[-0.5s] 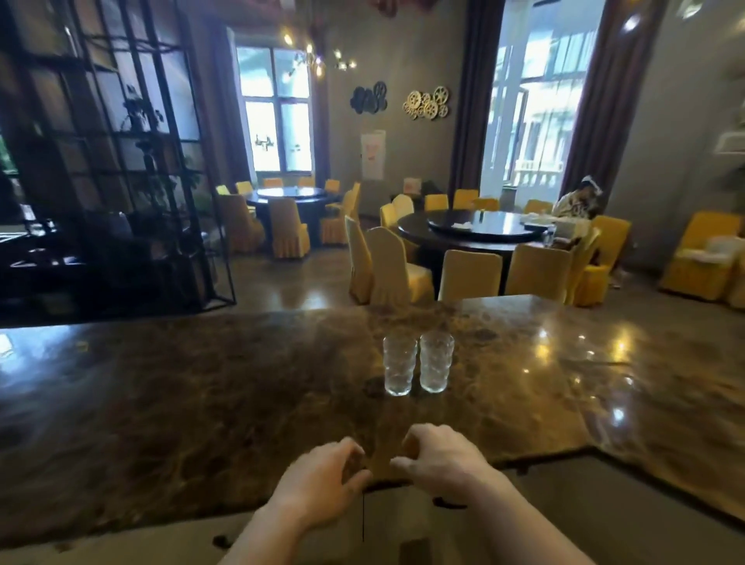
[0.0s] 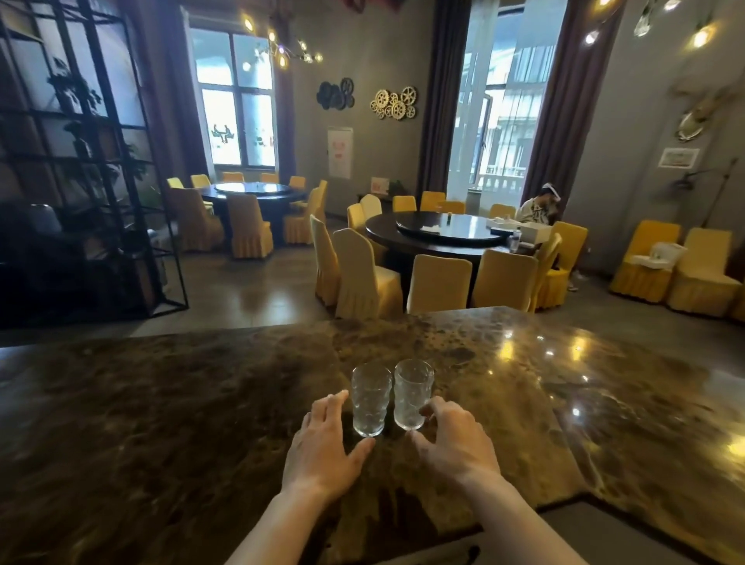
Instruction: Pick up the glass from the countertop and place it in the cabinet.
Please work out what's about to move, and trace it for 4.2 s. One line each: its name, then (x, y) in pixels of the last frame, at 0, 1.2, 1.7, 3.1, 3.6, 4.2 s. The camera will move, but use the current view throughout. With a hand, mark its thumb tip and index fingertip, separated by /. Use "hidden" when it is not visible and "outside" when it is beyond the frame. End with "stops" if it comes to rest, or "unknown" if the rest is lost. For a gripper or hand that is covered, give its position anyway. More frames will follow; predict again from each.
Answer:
clear textured drinking glass: (370, 400) (369, 403) (365, 442) outside outside outside
clear textured drinking glass: (412, 394) (417, 393) (429, 423) outside outside outside
left hand: (376, 434)/(345, 384) (394, 416)/(354, 379) (396, 462)/(346, 410) outside outside outside
right hand: (406, 430)/(419, 405) (401, 405)/(424, 362) (405, 443)/(437, 383) outside outside outside

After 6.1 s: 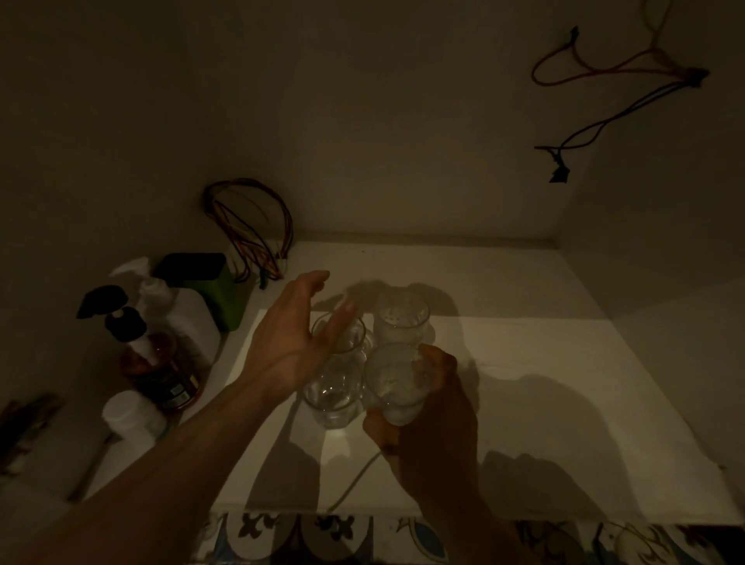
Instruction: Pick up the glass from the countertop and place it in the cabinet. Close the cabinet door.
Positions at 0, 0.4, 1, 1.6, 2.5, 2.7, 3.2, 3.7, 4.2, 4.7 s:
left hand: (350, 304)/(327, 268) (349, 325)/(329, 284) (332, 330)/(322, 295) (373, 350)/(338, 296) unknown

